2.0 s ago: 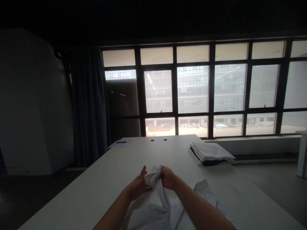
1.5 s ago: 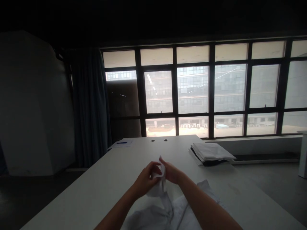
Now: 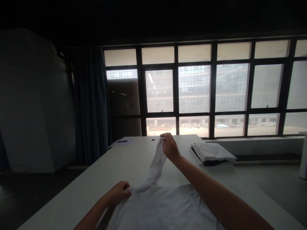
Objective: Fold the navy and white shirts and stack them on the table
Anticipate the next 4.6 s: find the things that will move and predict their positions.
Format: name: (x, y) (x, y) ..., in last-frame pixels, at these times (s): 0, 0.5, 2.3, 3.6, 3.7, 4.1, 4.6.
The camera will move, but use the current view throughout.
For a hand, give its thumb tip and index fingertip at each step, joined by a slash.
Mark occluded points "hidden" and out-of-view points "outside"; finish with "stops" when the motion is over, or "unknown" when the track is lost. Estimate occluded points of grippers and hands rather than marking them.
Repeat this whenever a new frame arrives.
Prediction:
white shirt: (161, 206) (162, 205) (158, 204) (155, 203) (154, 202) (153, 192) (153, 193)
left hand: (130, 195)/(129, 192) (129, 190)/(127, 188) (125, 184)/(128, 180) unknown
right hand: (165, 143)/(160, 136) (171, 136)/(171, 133) (186, 188)/(189, 193) (206, 218)/(196, 206) (203, 212)/(193, 202) (191, 190)/(193, 182) (195, 185)/(197, 189)

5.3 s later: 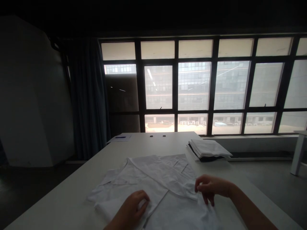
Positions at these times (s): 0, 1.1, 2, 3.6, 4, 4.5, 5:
white shirt: (153, 190) (150, 192) (150, 185) (160, 201) (160, 199) (160, 205) (160, 207)
left hand: (148, 206)/(151, 206) outside/(105, 208) (107, 199)/(104, 206) (122, 183)/(123, 180) (119, 183)/(117, 185) (137, 206)/(141, 191) (143, 199)/(145, 198)
right hand: (198, 191)/(197, 193) outside/(191, 220) (203, 193)/(204, 196) (191, 173)/(186, 166) (194, 167)/(191, 167) (191, 195)/(185, 188) (195, 191)/(190, 193)

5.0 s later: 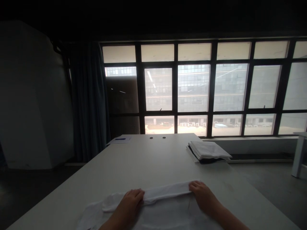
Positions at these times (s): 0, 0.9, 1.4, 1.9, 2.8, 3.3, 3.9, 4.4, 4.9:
white shirt: (161, 210) (155, 209) (156, 207) (154, 207) (171, 203) (173, 204) (172, 207) (173, 204) (169, 205)
left hand: (143, 201)/(146, 200) (105, 216)/(105, 198) (96, 213)/(95, 208) unknown
right hand: (195, 193)/(190, 195) (170, 205)/(171, 187) outside/(137, 205) (146, 211)/(146, 192) (194, 180)/(194, 181) (195, 183)/(190, 181) (163, 180)/(163, 172) outside outside

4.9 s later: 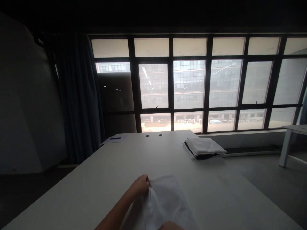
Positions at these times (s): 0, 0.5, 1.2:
white shirt: (166, 204) (166, 204) (178, 199)
left hand: (149, 182)/(150, 183) (146, 206)/(153, 199) (164, 220)/(162, 216)
right hand: outside outside/(156, 229) (187, 212)/(182, 214)

